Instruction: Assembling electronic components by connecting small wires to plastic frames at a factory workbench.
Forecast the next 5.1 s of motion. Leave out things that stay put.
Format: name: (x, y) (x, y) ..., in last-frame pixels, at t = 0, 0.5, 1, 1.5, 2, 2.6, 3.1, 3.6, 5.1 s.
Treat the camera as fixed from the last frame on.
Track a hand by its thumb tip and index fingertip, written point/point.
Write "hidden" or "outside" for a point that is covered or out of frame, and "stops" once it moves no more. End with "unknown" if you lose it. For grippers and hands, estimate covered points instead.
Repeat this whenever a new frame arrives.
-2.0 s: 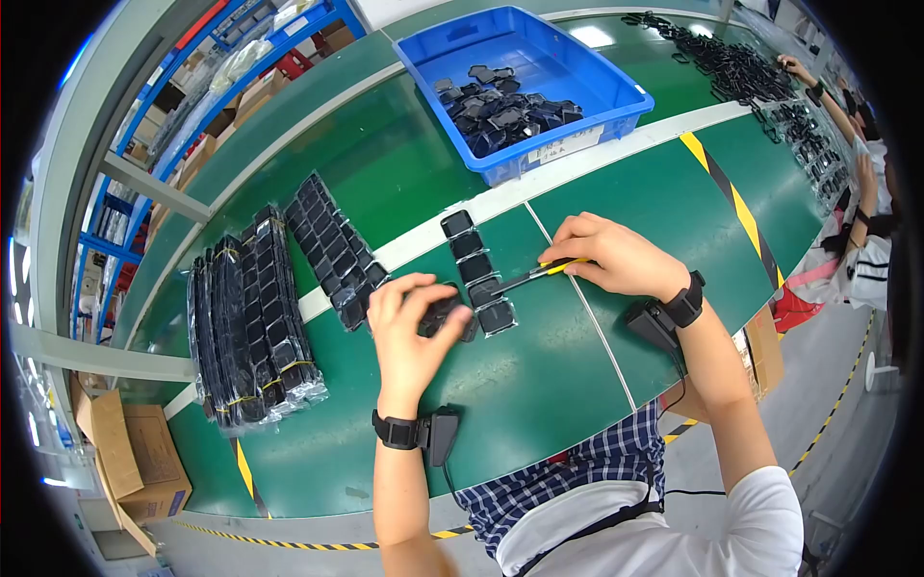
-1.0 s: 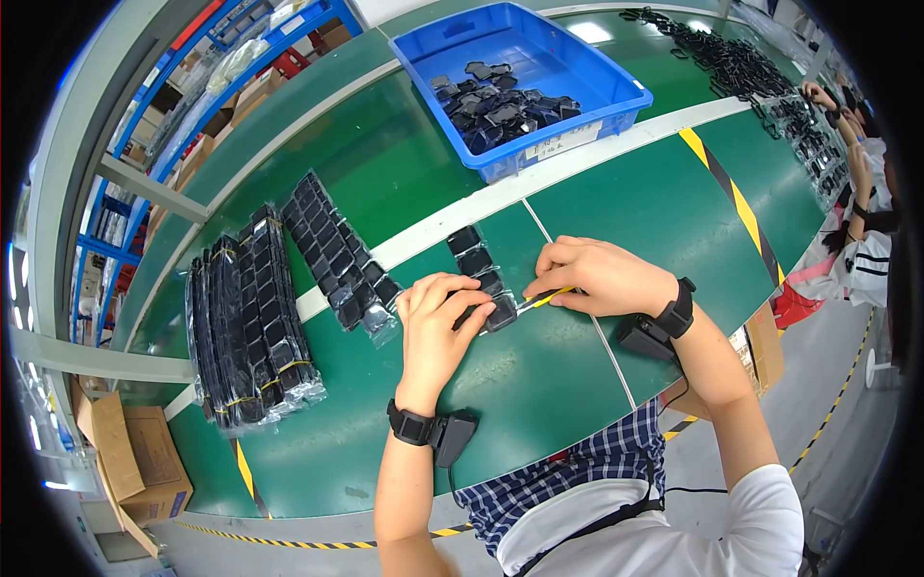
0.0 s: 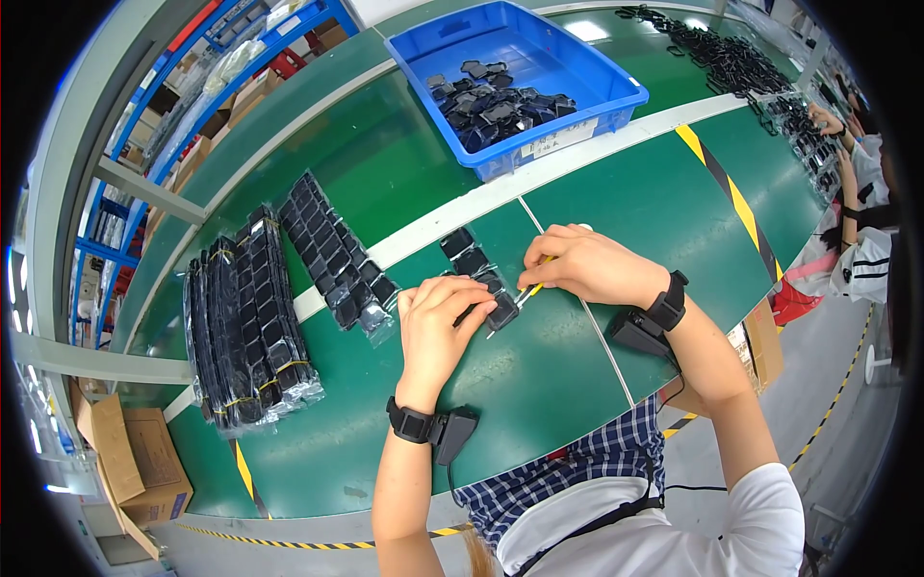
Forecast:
yellow utility knife: (531, 291) (538, 285) (549, 286) (546, 271) (546, 249) (533, 258) (527, 290) (530, 295) (539, 291)
left hand: (491, 306)/(485, 300) (494, 307)/(488, 300) (488, 303)/(482, 296) (471, 310)/(459, 300) (448, 308)/(458, 296) (486, 329)/(481, 310) (488, 312)/(485, 302) (483, 305)/(482, 297) (482, 305)/(477, 300)
right hand: (547, 290)/(525, 286) (552, 283)/(535, 282) (570, 281)/(548, 277) (570, 269)/(552, 260) (570, 252)/(553, 238) (563, 262)/(543, 247) (553, 292)/(533, 280) (551, 296)/(529, 286) (559, 288)/(537, 284)

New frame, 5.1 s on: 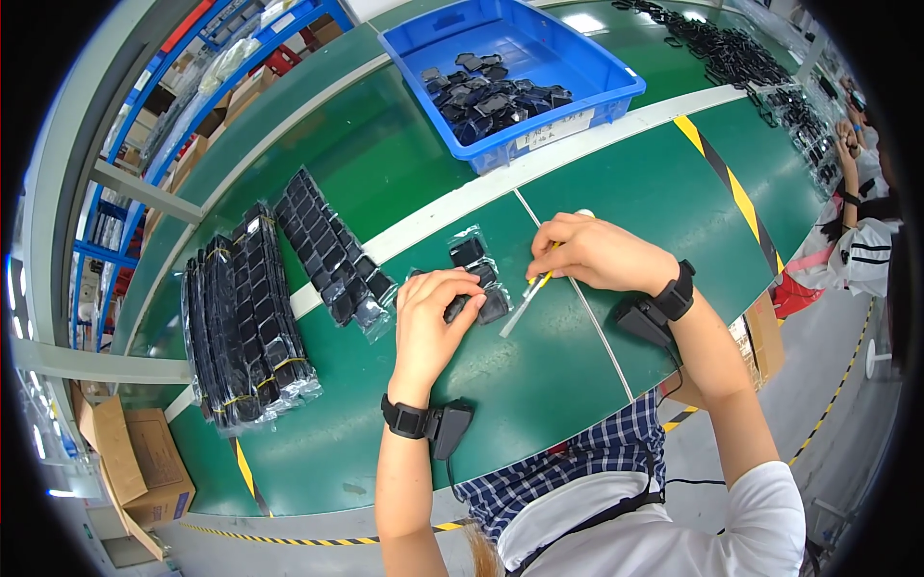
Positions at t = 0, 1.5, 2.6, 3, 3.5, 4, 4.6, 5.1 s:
yellow utility knife: (536, 286) (529, 285) (523, 282) (522, 284) (521, 282) (542, 283) (534, 242) (527, 272)
right hand: (555, 282)/(533, 278) (551, 287)/(530, 279) (543, 282)/(520, 278) (541, 282)/(518, 279) (540, 281)/(517, 277) (561, 275)/(539, 273) (562, 249)/(539, 235) (553, 276)/(530, 263)

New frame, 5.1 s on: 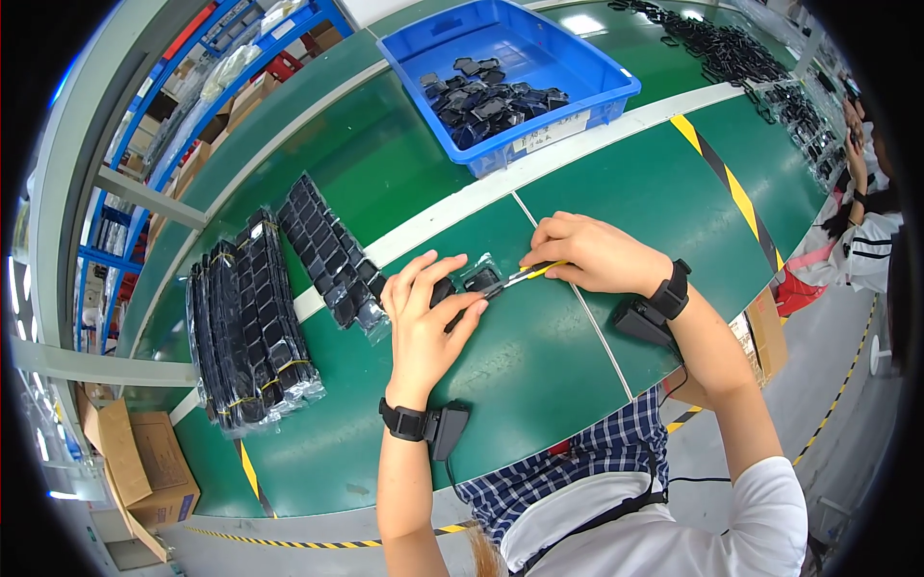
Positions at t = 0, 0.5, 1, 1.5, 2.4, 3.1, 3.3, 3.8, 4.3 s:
yellow utility knife: (525, 274) (527, 286) (513, 284) (519, 283) (560, 240) stops
short strip of bagged black parts: (481, 280) (488, 302) (490, 304) (493, 305) (498, 306) hidden hidden hidden hidden
bunch of individually bagged black parts: (440, 296) (440, 296) (440, 296) (440, 296) (473, 304) (489, 315) (488, 325) (473, 315) (429, 294)
right hand: (551, 277)/(529, 265) (549, 288)/(525, 281) (530, 282)/(510, 279) (537, 271)/(518, 272) (576, 239)/(559, 231) stops

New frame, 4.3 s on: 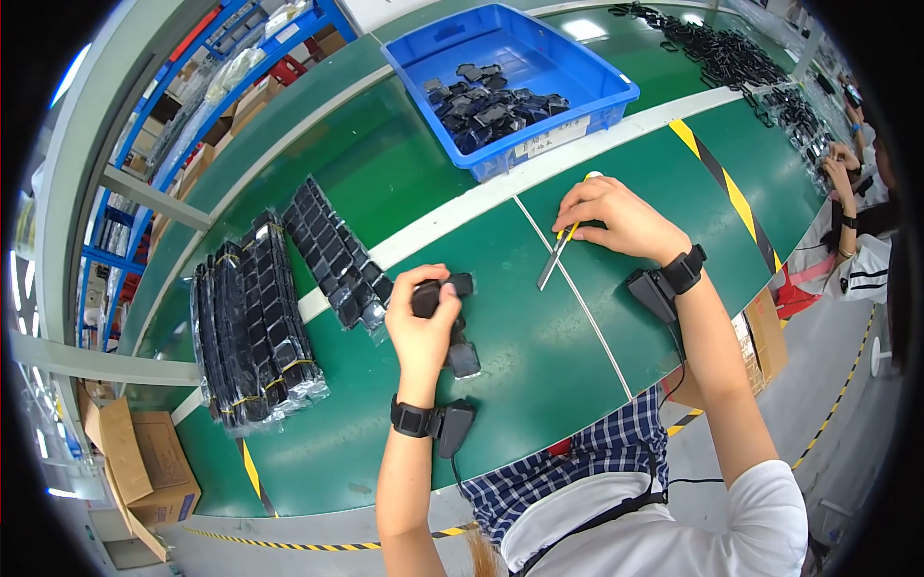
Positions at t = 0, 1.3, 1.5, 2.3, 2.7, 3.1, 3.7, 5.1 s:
yellow utility knife: (563, 241) (551, 246) (550, 247) (548, 247) (546, 247) (547, 250) (543, 258) (561, 241)
few individually bagged black parts: (462, 355) (462, 355) (463, 334) (442, 289) (435, 285) (451, 128) (486, 113) hidden
left hand: (450, 287)/(441, 273) (471, 283)/(464, 234) (480, 350)/(471, 296) (450, 296)/(431, 263) (450, 288)/(429, 273) (461, 134)/(448, 124) (493, 127)/(474, 119) (409, 315)/(383, 287)
right hand: (578, 241)/(562, 231) (560, 249)/(547, 242) (560, 249)/(547, 244) (558, 249)/(545, 243) (556, 249)/(542, 243) (557, 252)/(543, 243) (551, 260)/(540, 251) (572, 244)/(560, 233)

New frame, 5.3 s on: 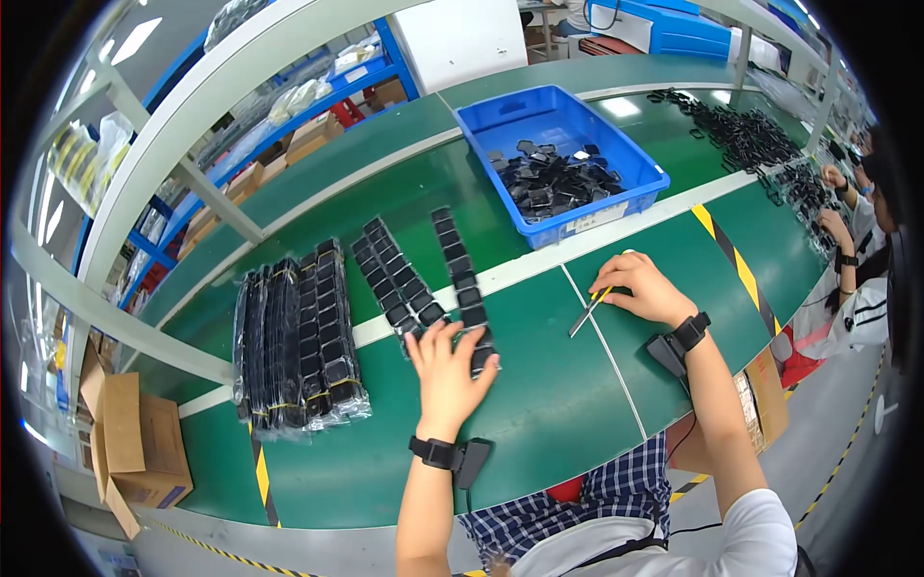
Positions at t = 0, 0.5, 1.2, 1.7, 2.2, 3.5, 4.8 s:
yellow utility knife: (596, 300) (576, 308) (563, 342) (563, 338) (563, 342) (574, 330) (556, 342)
long strip of bagged black parts: (465, 286) (505, 280) (507, 278) (508, 280) (506, 283) (506, 287) (509, 291)
left hand: (494, 362)/(478, 329) (536, 376)/(526, 351) (517, 344)/(518, 333) (516, 345)/(517, 337) (521, 350)/(516, 343) (485, 350)/(478, 339) (527, 348)/(522, 342)
right hand: (604, 305)/(595, 294) (586, 319)/(577, 303) (570, 350)/(557, 338) (572, 348)/(557, 335) (572, 351)/(556, 343) (589, 327)/(574, 319) (573, 345)/(558, 337)

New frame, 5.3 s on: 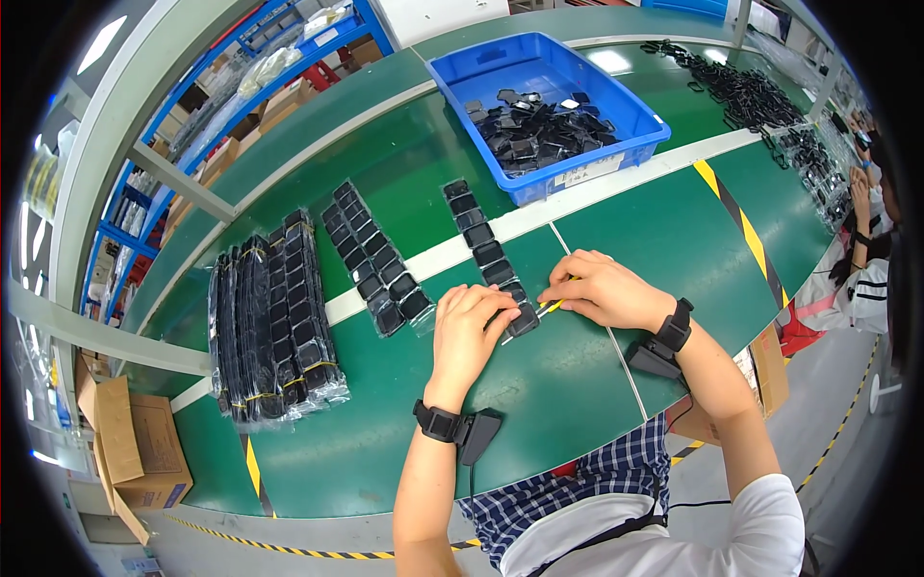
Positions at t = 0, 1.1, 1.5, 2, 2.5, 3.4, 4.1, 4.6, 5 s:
yellow utility knife: (547, 309) (559, 301) (550, 313) (567, 286) (548, 287) (545, 310) (545, 308) (568, 296) (553, 278)
left hand: (513, 314)/(508, 306) (511, 319)/(508, 311) (512, 320)/(508, 312) (471, 311)/(464, 306) (508, 340)/(502, 320) (511, 316)/(505, 309) (507, 314)/(501, 307) (503, 316)/(496, 308) (495, 332)/(486, 311)
right hand: (565, 311)/(546, 302) (575, 301)/(558, 294) (565, 313)/(550, 308) (587, 283)/(570, 276) (574, 291)/(557, 275) (565, 315)/(546, 305) (562, 307)/(543, 301) (585, 291)/(568, 288) (578, 289)/(562, 274)

